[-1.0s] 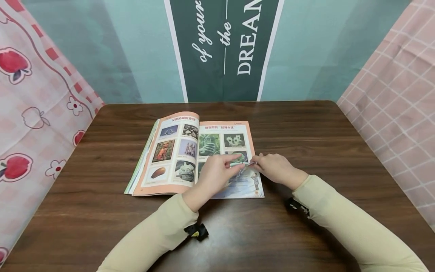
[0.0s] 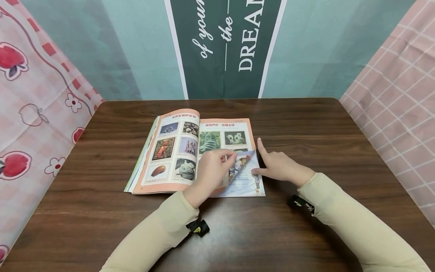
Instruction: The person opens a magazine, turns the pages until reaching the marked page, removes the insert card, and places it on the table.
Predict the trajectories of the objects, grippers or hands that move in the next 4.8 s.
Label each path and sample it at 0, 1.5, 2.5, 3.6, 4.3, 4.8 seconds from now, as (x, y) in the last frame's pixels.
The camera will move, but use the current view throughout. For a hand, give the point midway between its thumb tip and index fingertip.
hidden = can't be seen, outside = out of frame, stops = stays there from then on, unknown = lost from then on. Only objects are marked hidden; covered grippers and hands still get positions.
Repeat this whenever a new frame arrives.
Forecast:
left hand: (241, 155) (143, 148) (129, 177) (163, 173) (250, 164) (261, 164)
right hand: (260, 157) (258, 177) (256, 172) (259, 166) stops

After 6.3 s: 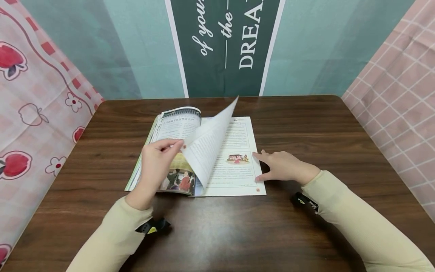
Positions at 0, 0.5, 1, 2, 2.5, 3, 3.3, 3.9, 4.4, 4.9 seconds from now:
left hand: (186, 142) (147, 156) (132, 175) (134, 185) (182, 162) (252, 159) (257, 160) (241, 153) (194, 149) (157, 155)
right hand: (260, 168) (259, 176) (259, 178) (260, 164) (261, 163) (259, 162) (258, 163) (261, 155) (258, 169) (259, 175)

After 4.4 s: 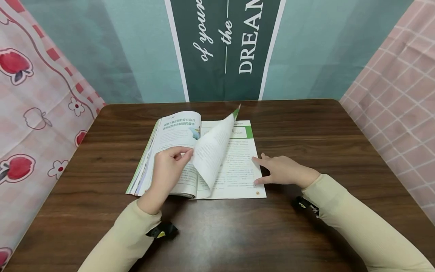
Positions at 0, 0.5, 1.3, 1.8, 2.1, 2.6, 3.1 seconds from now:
white insert card with yellow sun: hidden (212, 153) (212, 153) (212, 153) (210, 153) (210, 152) (247, 147)
left hand: (195, 152) (159, 157) (132, 178) (132, 187) (132, 189) (134, 191) (138, 197)
right hand: (258, 172) (259, 178) (241, 153) (235, 144) (228, 145) (225, 143) (262, 138)

